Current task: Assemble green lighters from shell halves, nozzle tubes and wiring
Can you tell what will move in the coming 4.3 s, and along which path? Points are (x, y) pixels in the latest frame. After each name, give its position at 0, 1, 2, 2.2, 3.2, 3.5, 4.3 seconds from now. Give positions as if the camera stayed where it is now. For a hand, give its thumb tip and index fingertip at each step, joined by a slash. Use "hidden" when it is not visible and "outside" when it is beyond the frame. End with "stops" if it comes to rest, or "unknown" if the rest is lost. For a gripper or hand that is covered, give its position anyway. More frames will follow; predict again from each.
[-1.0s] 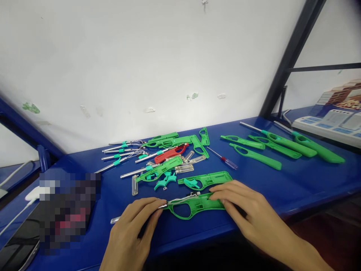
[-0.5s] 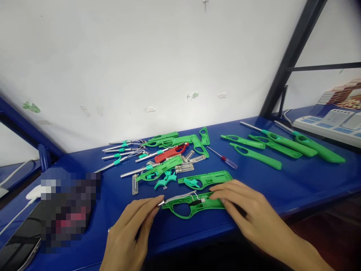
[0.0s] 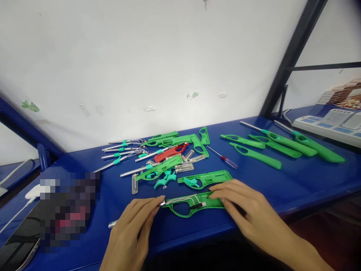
left hand: (155, 210)/(164, 198) (157, 211)/(162, 203) (156, 211)/(162, 198) (157, 210)/(164, 201) (158, 216)/(163, 205) (159, 212)/(163, 203) (162, 203)/(167, 195)

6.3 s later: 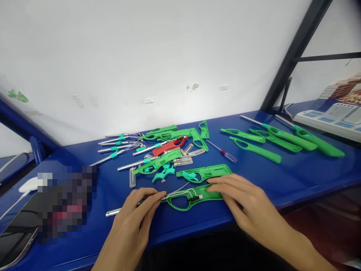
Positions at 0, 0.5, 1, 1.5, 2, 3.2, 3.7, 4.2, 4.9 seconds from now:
left hand: (157, 204)/(166, 192) (157, 204)/(167, 195) (156, 202)/(168, 198) (155, 200)/(169, 197) (154, 201)/(169, 197) (153, 207)/(171, 198) (153, 206)/(172, 196) (152, 206)/(172, 197) (153, 207)/(176, 194)
right hand: (224, 191)/(207, 192) (224, 190)/(207, 192) (224, 190)/(207, 192) (224, 190)/(207, 192) (224, 191)/(207, 192) (191, 204)/(176, 191) (188, 203)/(174, 196) (188, 203)/(177, 196) (187, 205)/(178, 195)

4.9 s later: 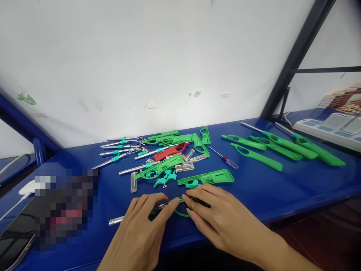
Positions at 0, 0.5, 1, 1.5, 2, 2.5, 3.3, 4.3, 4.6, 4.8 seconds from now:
teal plastic trigger: (192, 184) (192, 184) (192, 184) (192, 184) (192, 184) (192, 184) (198, 182) (187, 199) (188, 203) (189, 205)
left hand: (154, 214)/(179, 201) (160, 214)/(183, 200) (162, 213)/(183, 198) (163, 213)/(183, 197) (162, 214)/(183, 198) (161, 215)/(184, 200) (184, 185)/(193, 178) (174, 212)/(187, 206) (177, 210)/(186, 203) (173, 212)/(181, 205)
right hand: (189, 212)/(180, 201) (191, 211)/(179, 201) (192, 211)/(181, 199) (194, 208)/(185, 203) (194, 210)/(184, 205) (194, 209)/(186, 208) (206, 205)/(203, 204) stops

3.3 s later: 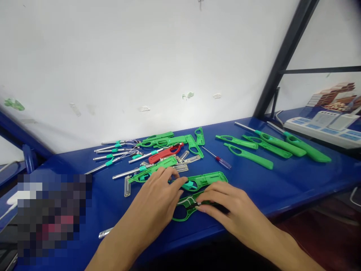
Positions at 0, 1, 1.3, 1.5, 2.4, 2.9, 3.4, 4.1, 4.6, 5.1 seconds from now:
teal plastic trigger: (189, 185) (176, 202) (178, 206) (179, 209) (187, 207) (188, 206) (188, 205) stops
left hand: (177, 188)/(187, 181) (166, 215)/(179, 209) (169, 214)/(179, 206) (165, 216)/(174, 208) (173, 211)/(180, 205) (171, 207)/(182, 202) (167, 207)/(181, 201) (167, 204)/(181, 200) (171, 202)/(182, 202) (168, 203)/(182, 200)

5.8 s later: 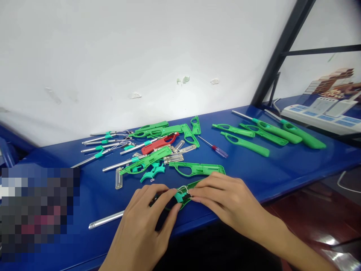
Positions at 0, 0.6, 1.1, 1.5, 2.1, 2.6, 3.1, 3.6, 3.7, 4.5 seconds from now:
metal nozzle tube with teal collar and wiring: (138, 208) (138, 208) (137, 207) (137, 207) (137, 210) (136, 211) (137, 211) (136, 215) (136, 215) (141, 212)
left hand: (174, 202)/(179, 191) (173, 201)/(177, 192) (172, 201)/(178, 193) (172, 201)/(177, 196) (174, 202)/(177, 197) (176, 203)/(179, 199) (175, 202)/(179, 195) (173, 204)/(179, 197) (173, 204)/(179, 196) (146, 210)/(154, 198)
right hand: (195, 198)/(187, 196) (193, 196)/(188, 195) (191, 195)/(187, 198) (189, 192)/(187, 195) (187, 191)/(185, 196) (185, 194)/(187, 192) (189, 196)/(190, 199) (193, 204)/(191, 207) (193, 203)/(191, 206) (194, 199)/(187, 194)

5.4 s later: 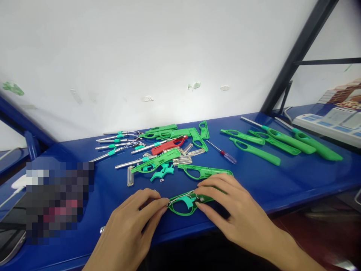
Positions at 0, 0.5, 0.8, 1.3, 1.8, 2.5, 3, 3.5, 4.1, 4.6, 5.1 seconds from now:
clear plastic fuel tank: (183, 161) (183, 161) (183, 161) (183, 161) (183, 161) (183, 161) (183, 161) (183, 161) (183, 161) (181, 160) (185, 154)
left hand: (163, 204)/(173, 202) (165, 204)/(174, 202) (164, 205)/(176, 203) (164, 205)/(174, 203) (161, 206)/(173, 205) (161, 205)/(173, 204) (163, 205)/(173, 202) (151, 181)/(155, 182) (148, 180)/(154, 176) (153, 180)/(156, 182) (149, 191)/(151, 196)
right hand: (200, 203)/(194, 196) (200, 207)/(194, 198) (199, 206)/(194, 197) (200, 206)/(194, 198) (200, 203)/(194, 197) (201, 203)/(194, 197) (221, 182)/(210, 176) (223, 178)/(214, 173) (218, 158)/(212, 154) (184, 160)/(181, 162) (189, 152)/(187, 154)

